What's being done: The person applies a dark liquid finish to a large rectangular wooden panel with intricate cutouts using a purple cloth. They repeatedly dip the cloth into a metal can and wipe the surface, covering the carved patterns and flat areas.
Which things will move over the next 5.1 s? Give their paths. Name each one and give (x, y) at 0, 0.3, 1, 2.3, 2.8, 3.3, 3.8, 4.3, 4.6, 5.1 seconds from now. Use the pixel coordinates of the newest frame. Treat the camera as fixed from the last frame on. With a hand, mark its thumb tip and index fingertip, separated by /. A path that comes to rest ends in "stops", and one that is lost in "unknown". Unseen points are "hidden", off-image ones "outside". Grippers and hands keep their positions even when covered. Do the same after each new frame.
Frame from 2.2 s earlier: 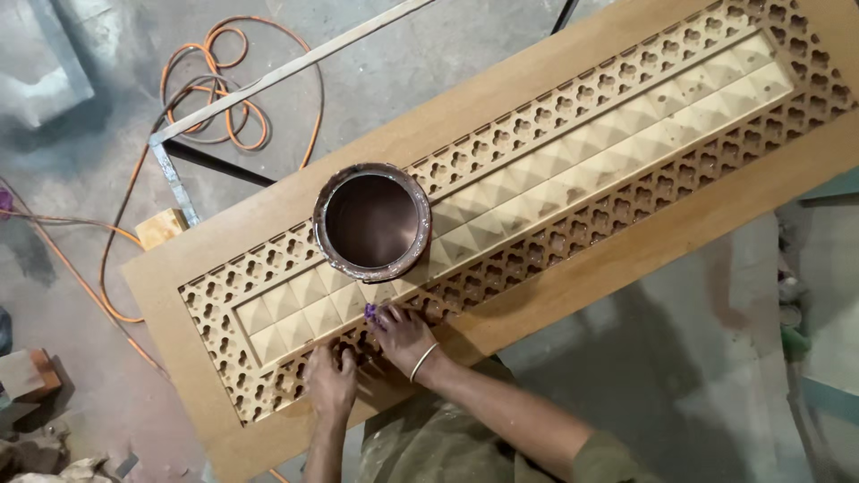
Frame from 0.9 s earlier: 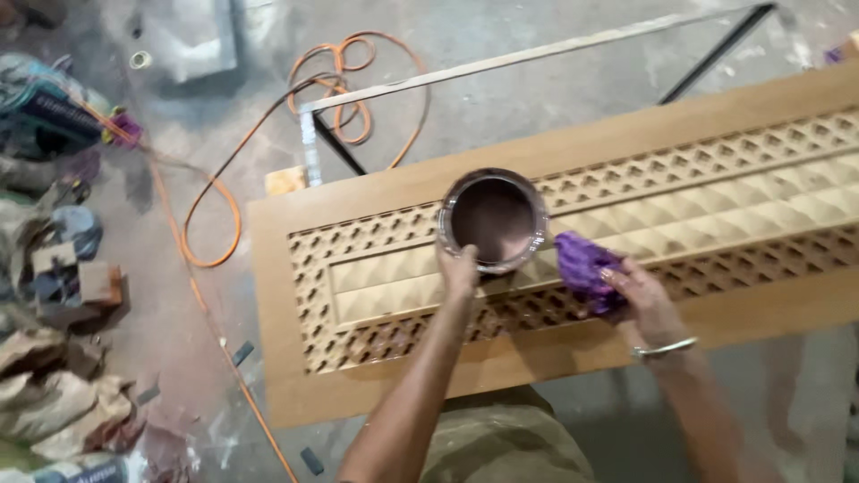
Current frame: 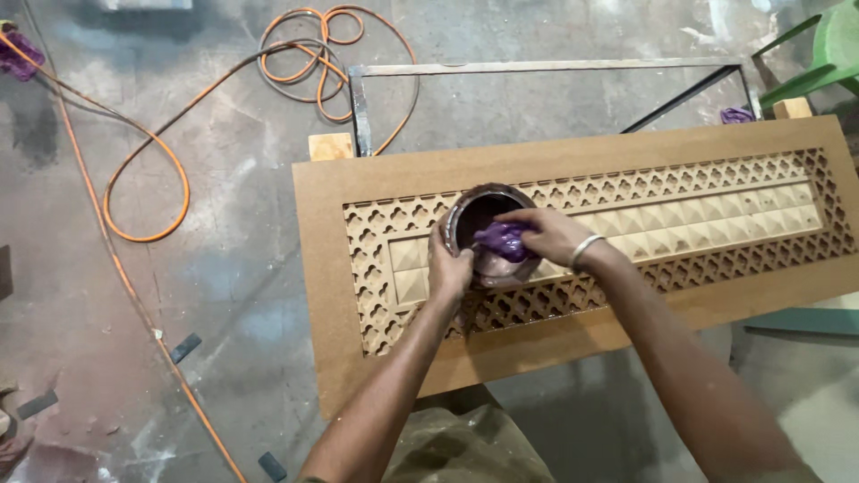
purple cloth: (502, 240) (535, 261) (416, 320) (417, 309) (401, 302) (401, 310) (387, 327) (391, 326) (387, 312) (386, 326)
left hand: (467, 254)/(431, 223) (468, 239)/(425, 217) (352, 324)/(349, 301) (368, 334)/(369, 302) (369, 328)/(369, 296) (357, 333)/(365, 297) stops
right hand: (524, 240)/(503, 220) (549, 251)/(535, 248) (412, 335)/(413, 316) (423, 318)/(415, 300) (418, 316)/(405, 300) (400, 321)/(408, 306) (397, 346)/(376, 327) (385, 329)/(397, 323) (383, 321)/(395, 310) (394, 344)/(386, 332)

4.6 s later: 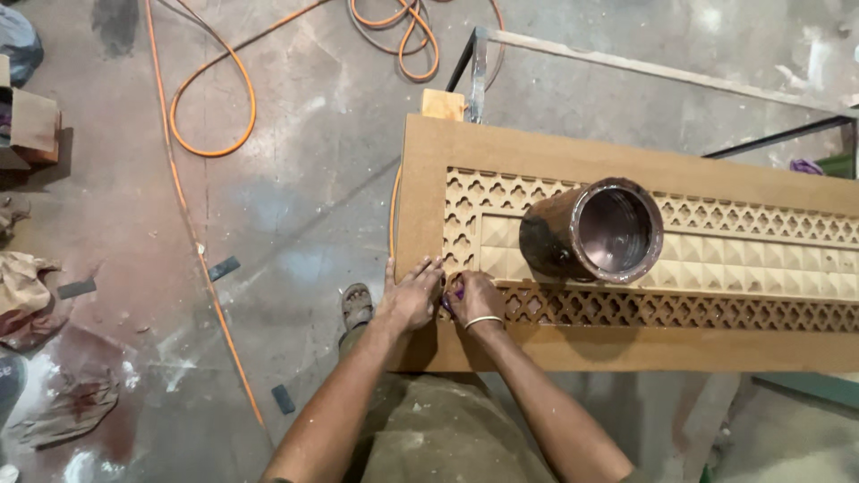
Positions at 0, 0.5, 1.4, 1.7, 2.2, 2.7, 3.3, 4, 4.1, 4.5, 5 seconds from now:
purple cloth: (456, 288) (454, 302) (592, 276) (645, 266) (550, 320) (454, 284) (448, 290) (451, 308) (452, 315) (461, 317) (455, 313)
left hand: (427, 305)/(439, 269) (425, 308)/(438, 268) (420, 308)/(438, 267) (422, 309)/(437, 268) (423, 297)/(421, 253) stops
right hand: (450, 296)/(464, 288) (458, 321)/(452, 308) (587, 235)/(587, 218) (667, 257)/(642, 250) (559, 314)/(550, 306) (448, 299)/(442, 285) (449, 310)/(442, 287) (449, 331)/(444, 315) (456, 320)/(454, 313) (459, 334)/(458, 315) (457, 322)/(459, 295)

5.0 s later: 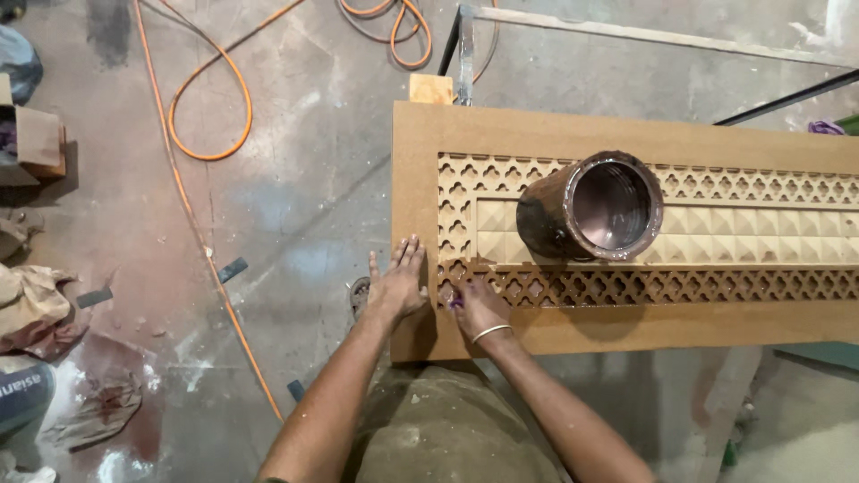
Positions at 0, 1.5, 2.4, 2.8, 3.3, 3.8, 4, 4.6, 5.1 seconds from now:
purple cloth: (455, 302) (479, 293) (490, 307) (483, 320) (495, 296) (501, 299) (517, 302) (496, 279) (459, 268)
left hand: (421, 292)/(419, 243) (419, 294)/(420, 248) (422, 290)/(436, 255) (426, 291)/(438, 256) (435, 286)/(439, 258) (438, 278)/(442, 255) (436, 281)/(438, 253) (430, 285)/(435, 256) (421, 274)/(431, 254)
right hand: (458, 312)/(458, 284) (485, 316)/(470, 295) (482, 311)/(497, 306) (488, 335)/(488, 314) (492, 300)/(508, 290) (501, 291)/(516, 287) (513, 315)/(519, 299) (498, 298)/(501, 276) (466, 289)/(457, 271)

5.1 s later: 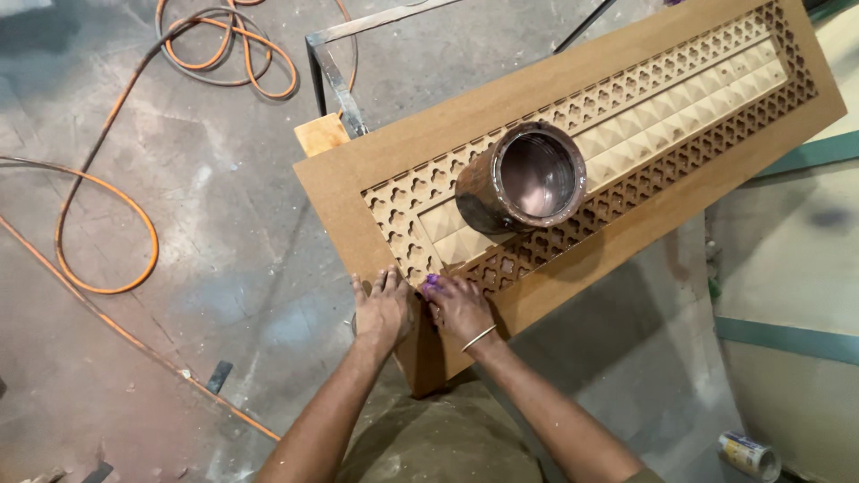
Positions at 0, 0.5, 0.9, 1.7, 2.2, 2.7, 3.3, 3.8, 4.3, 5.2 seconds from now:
purple cloth: (432, 282) (489, 275) (495, 284) (373, 262) (436, 363) (322, 195) (423, 382) (600, 240) (426, 345) (518, 194)
left hand: (402, 304)/(401, 280) (398, 314)/(400, 283) (393, 313)/(397, 284) (341, 347)/(336, 330) (360, 365)/(354, 354) (355, 369)/(348, 360) (356, 357)/(350, 347) (371, 373)/(358, 359) (379, 360)/(361, 346) (325, 317)/(325, 301)
right hand: (448, 298)/(432, 285) (498, 297)/(502, 279) (508, 301)/(505, 297) (383, 262)/(371, 249) (451, 381)/(419, 368) (324, 198)/(313, 191) (438, 403)/(414, 390) (601, 258)/(598, 235) (440, 349)/(420, 327) (515, 176)/(514, 167)

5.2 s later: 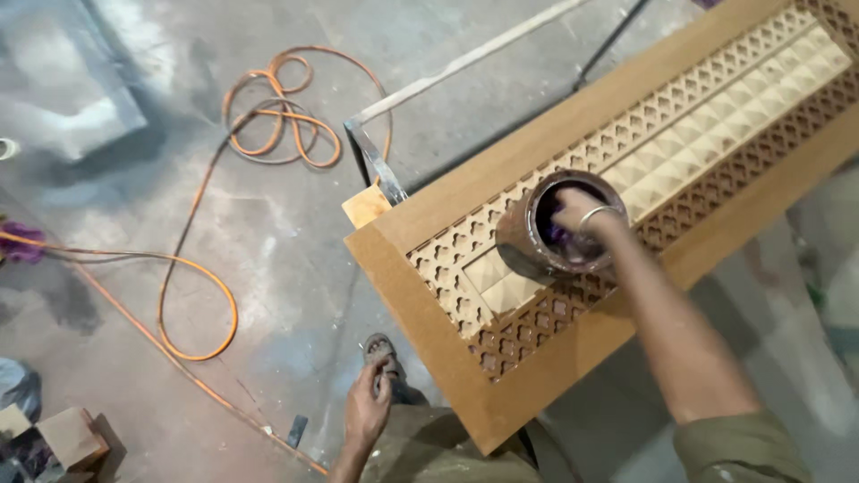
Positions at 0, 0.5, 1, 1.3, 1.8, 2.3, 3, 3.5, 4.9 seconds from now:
purple cloth: (560, 233) (619, 266) (522, 320) (454, 290) (474, 311) (476, 314) (478, 321) (472, 306) (493, 337)
left hand: (385, 376)/(384, 360) (387, 293)/(389, 279) (397, 283)/(400, 266) (385, 262)/(392, 237) (384, 254)/(394, 227) (397, 270)/(405, 248) (409, 302)/(418, 284) (410, 300)/(417, 284) (417, 309)/(423, 298)
right hand: (554, 217)/(552, 208) (642, 247)/(626, 259) (542, 311)/(542, 308) (449, 296)/(455, 286) (470, 313)/(475, 300) (470, 319)/(478, 304) (468, 313)/(474, 311) (472, 305)/(481, 303) (486, 334)/(499, 338)

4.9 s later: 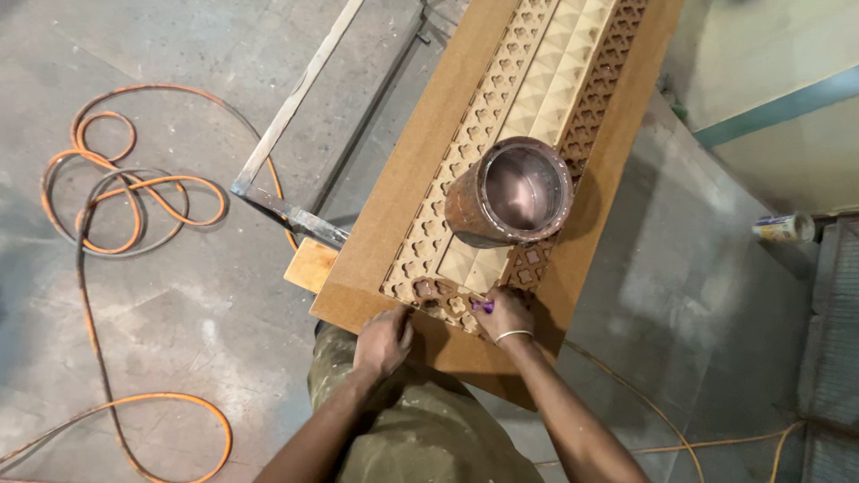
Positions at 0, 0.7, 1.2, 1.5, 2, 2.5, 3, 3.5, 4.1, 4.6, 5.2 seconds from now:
purple cloth: (483, 306) (482, 298) (459, 307) (451, 301) (462, 304) (543, 208) (529, 196) (557, 266) (431, 301) (470, 315) (468, 309)
left hand: (410, 325)/(408, 311) (411, 325)/(412, 312) (397, 326)/(397, 314) (398, 322)/(397, 312) (401, 327)/(399, 316) (397, 327)/(397, 316) (398, 326)/(397, 313) (409, 316)/(411, 306) (393, 332)/(395, 326) stops
right hand: (477, 307)/(488, 303) (472, 301)/(477, 296) (456, 322)/(456, 301) (455, 308)/(458, 295) (468, 316)/(459, 299) (550, 219)/(554, 198) (538, 187)/(517, 176) (571, 248)/(557, 247) (433, 309)/(438, 282) (465, 317)/(465, 306) (463, 317)/(460, 306)

